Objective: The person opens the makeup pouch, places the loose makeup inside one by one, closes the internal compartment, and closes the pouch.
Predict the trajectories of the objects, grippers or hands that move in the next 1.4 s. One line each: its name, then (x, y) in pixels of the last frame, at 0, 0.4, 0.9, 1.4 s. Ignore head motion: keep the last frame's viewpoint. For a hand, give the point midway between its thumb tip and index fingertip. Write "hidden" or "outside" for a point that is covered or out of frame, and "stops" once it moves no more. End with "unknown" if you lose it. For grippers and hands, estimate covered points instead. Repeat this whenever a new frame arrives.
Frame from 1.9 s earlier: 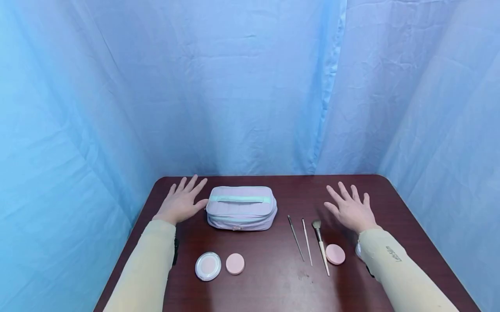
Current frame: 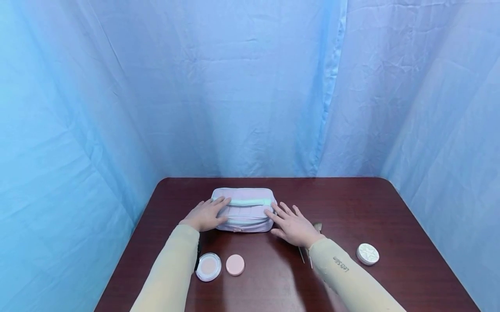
left hand: (231, 207) (227, 209) (223, 206) (215, 208)
right hand: (270, 221) (271, 218) (268, 215) (252, 231)

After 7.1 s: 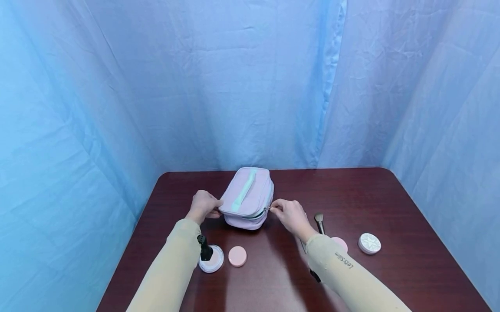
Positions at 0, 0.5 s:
left hand: (223, 203) (247, 195)

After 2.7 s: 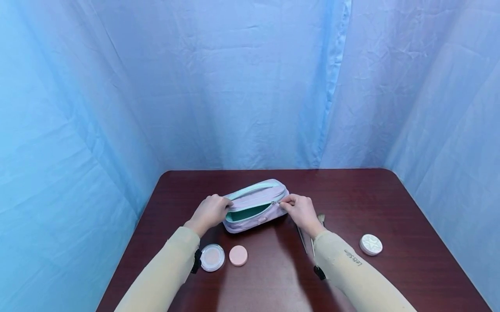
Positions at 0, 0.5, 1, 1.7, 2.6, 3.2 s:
lavender makeup pouch with mint lining: (255, 206) (249, 209) (244, 211) (243, 211) (242, 211) (239, 210)
left hand: (234, 207) (223, 206) (215, 205) (223, 206) (264, 213) (261, 209)

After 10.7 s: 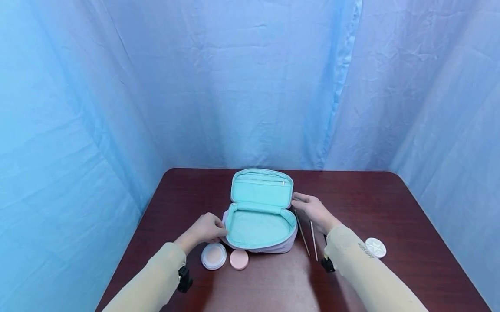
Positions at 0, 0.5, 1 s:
right hand: (294, 197) (311, 199) (337, 209)

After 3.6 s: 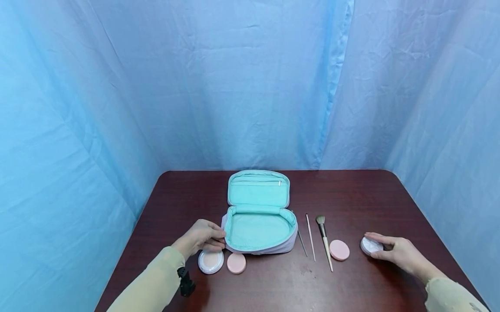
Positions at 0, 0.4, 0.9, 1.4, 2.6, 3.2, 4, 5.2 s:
white patterned round compact: (372, 245) (364, 239) (347, 225) (321, 215) (281, 208) (271, 206) (249, 210) (242, 221)
right hand: (367, 243) (360, 235) (343, 222) (319, 214) (278, 207) (268, 205) (246, 210) (240, 220)

